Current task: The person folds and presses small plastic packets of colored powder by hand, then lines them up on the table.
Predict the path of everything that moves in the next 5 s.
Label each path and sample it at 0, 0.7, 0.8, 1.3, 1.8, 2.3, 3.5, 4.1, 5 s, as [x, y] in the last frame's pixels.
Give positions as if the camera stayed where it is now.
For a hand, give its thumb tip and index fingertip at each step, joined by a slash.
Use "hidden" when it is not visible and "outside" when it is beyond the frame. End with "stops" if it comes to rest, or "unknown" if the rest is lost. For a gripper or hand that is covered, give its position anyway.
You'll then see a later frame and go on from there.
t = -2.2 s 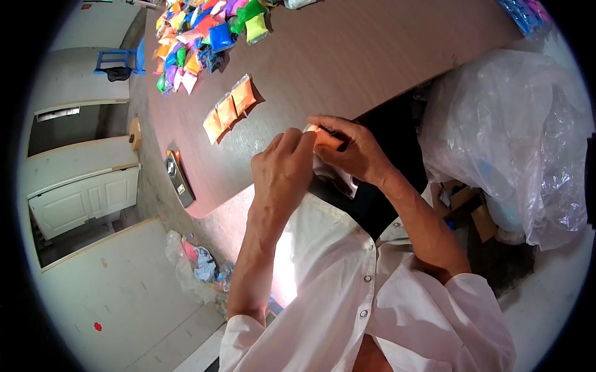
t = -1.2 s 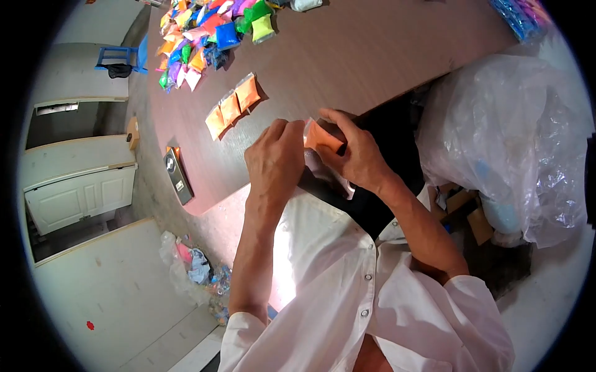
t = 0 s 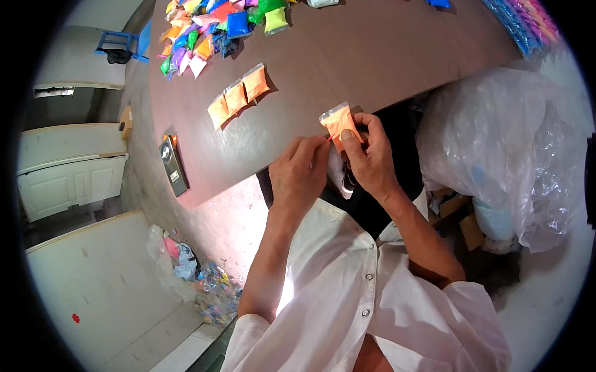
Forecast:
peach-orange powder packet: [341, 126] [346, 128] [346, 127] [368, 108] [379, 103] [373, 101] stops
thin pink plastic tool: [329, 139] [327, 130] [327, 129] [326, 123] [327, 113] [318, 120] hidden hidden [364, 93]
left hand: [324, 144]/[321, 142] [333, 139]/[332, 137] [332, 141]/[332, 138] [322, 130]/[317, 128] [322, 117]/[319, 113] [312, 125]/[310, 122] [360, 113]/[360, 111] [356, 102]/[355, 99] [354, 99]/[356, 95]
right hand: [344, 133]/[348, 121] [354, 126]/[351, 131] [353, 129]/[349, 134] [368, 115]/[368, 114] [377, 119]/[385, 109] [373, 117]/[379, 91] [370, 117]/[375, 87] stops

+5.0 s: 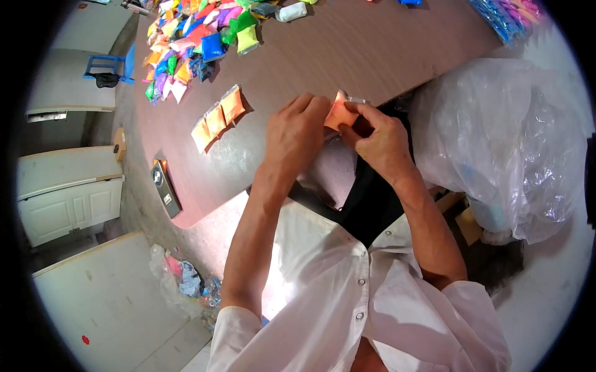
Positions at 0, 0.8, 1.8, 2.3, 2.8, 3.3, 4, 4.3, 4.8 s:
peach-orange powder packet: [342, 113] [343, 113] [344, 115] [343, 112] [336, 115] [327, 110] [322, 112] [263, 116] [198, 130]
thin pink plastic tool: [333, 106] [336, 100] [335, 103] [329, 95] [261, 143] [213, 158] [187, 175] stops
left hand: [324, 113]/[325, 109] [326, 121]/[329, 107] [326, 124]/[328, 110] [323, 104]/[321, 95] [257, 150]/[255, 148] [212, 164]/[210, 163] [188, 181]/[188, 179] stops
right hand: [341, 128]/[346, 103] [342, 128]/[346, 104] [341, 129]/[344, 105] [344, 130]/[345, 107] [324, 142]/[330, 103] [313, 134]/[320, 92] [321, 130]/[310, 109] [261, 131]/[248, 117] [200, 142]/[186, 136]

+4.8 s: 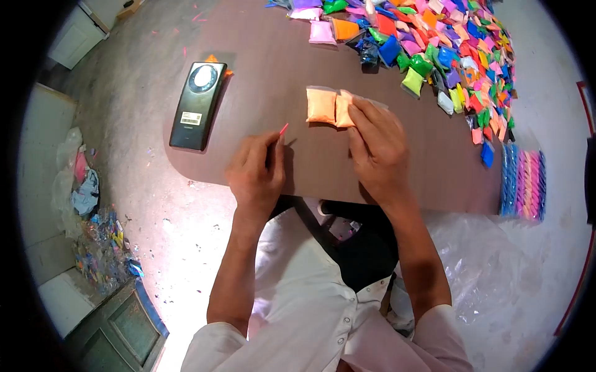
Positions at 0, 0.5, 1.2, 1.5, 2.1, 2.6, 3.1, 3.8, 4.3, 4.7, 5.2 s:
peach-orange powder packet: [348, 109] [316, 104] [324, 104] stops
thin pink plastic tool: [283, 130] [282, 130] [274, 131] [262, 130] [253, 130] [239, 131] [253, 132] [268, 129] [263, 142] stops
bright orange powder packet: [495, 125] [495, 125] [495, 125] [495, 125] [495, 125] [492, 125] [491, 125] [432, 159] [389, 196] [382, 188] [385, 198]
left hand: [279, 138]/[276, 134] [278, 138]/[276, 134] [274, 139]/[271, 134] [264, 139]/[258, 131] [259, 139]/[255, 132] [256, 139]/[240, 136] [259, 138]/[254, 132] [273, 136]/[268, 127] [384, 204]/[389, 183] [388, 200]/[382, 191] [399, 195]/[391, 190]
right hand: [356, 128]/[354, 109] [325, 117]/[320, 97] [407, 141]/[413, 125] [456, 153]/[461, 145] [501, 137]/[502, 134] [493, 135]/[494, 131] [494, 130]/[496, 129] [440, 168]/[441, 159] [403, 201]/[402, 186] [403, 199]/[404, 185] [400, 197]/[399, 189]

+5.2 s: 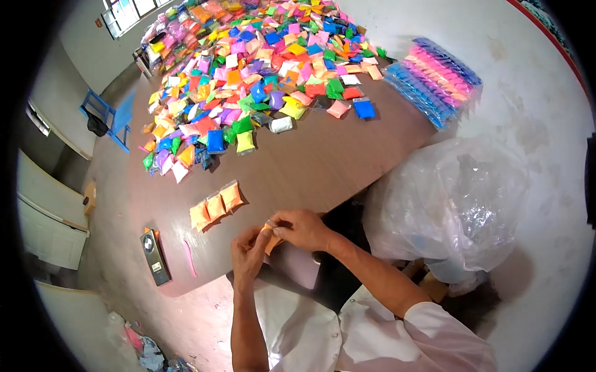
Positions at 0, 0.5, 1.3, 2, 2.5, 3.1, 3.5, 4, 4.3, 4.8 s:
bright orange powder packet: [271, 238] [273, 235] [309, 163] [314, 155] [324, 152] [325, 149] [323, 154] [316, 159] stops
left hand: [269, 231]/[270, 230] [268, 222]/[271, 222] [306, 158]/[303, 161] [311, 157]/[309, 158] [318, 161]/[322, 156] [317, 165]/[313, 153] [316, 155]/[320, 153] [312, 152]/[315, 153] [312, 155]/[313, 156] [308, 149]/[311, 154]
right hand: [275, 230]/[274, 225] [276, 230]/[277, 226] [315, 153]/[315, 154] [324, 147]/[324, 150] [335, 148]/[334, 150] [334, 145]/[331, 150] [328, 151]/[328, 156] [320, 153]/[317, 154] stops

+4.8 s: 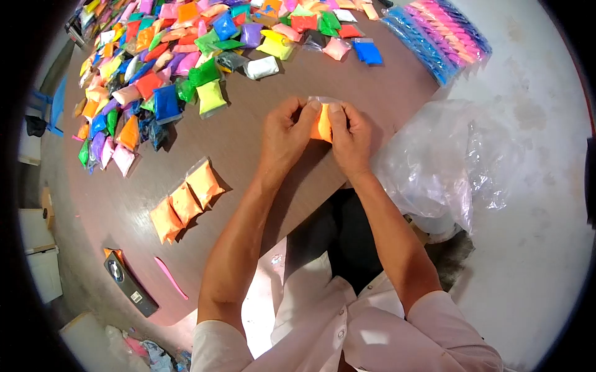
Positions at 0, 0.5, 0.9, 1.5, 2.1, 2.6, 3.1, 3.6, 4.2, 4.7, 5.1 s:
bright orange powder packet: [321, 120] [323, 115] [327, 108] [328, 112] [326, 116] [323, 119] [321, 118] [323, 109] [326, 103] [329, 107] [325, 112]
left hand: [316, 104]/[315, 110] [319, 108]/[313, 117] [323, 113]/[320, 114] [323, 115]/[321, 111] [319, 109]/[319, 108] [316, 106]/[317, 106] [315, 102]/[317, 104] [319, 106]/[318, 109] [322, 112]/[320, 111] stops
right hand: [331, 107]/[325, 110] [333, 104]/[328, 104] [338, 103]/[336, 102] [335, 106]/[330, 104] [336, 107]/[327, 107] [336, 106]/[328, 107] [324, 112]/[322, 110] [331, 106]/[327, 105] [333, 105]/[328, 102] [337, 105]/[332, 99] [335, 108]/[326, 105]

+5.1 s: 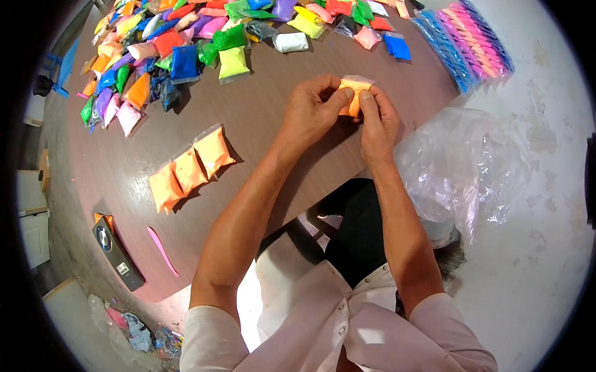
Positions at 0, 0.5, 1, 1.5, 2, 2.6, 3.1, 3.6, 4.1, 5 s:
bright orange powder packet: [353, 96] [350, 104] [349, 103] [341, 100] [340, 108] [341, 101] [350, 104] [349, 110] [300, 254] [317, 289]
left hand: [351, 93]/[348, 91] [349, 90]/[348, 93] [351, 87]/[350, 89] [346, 82]/[343, 84] [347, 82]/[342, 86] [346, 85]/[340, 92] [340, 86]/[335, 98] [333, 95]/[330, 114] [297, 259]/[296, 253] [321, 297]/[322, 278]
right hand: [364, 93]/[354, 89] [360, 93]/[353, 91] [359, 91]/[355, 90] [343, 101]/[342, 95] [342, 104]/[339, 99] [349, 102]/[345, 99] [356, 107]/[355, 104] [364, 112]/[358, 105] [317, 258]/[307, 243] [329, 286]/[321, 277]

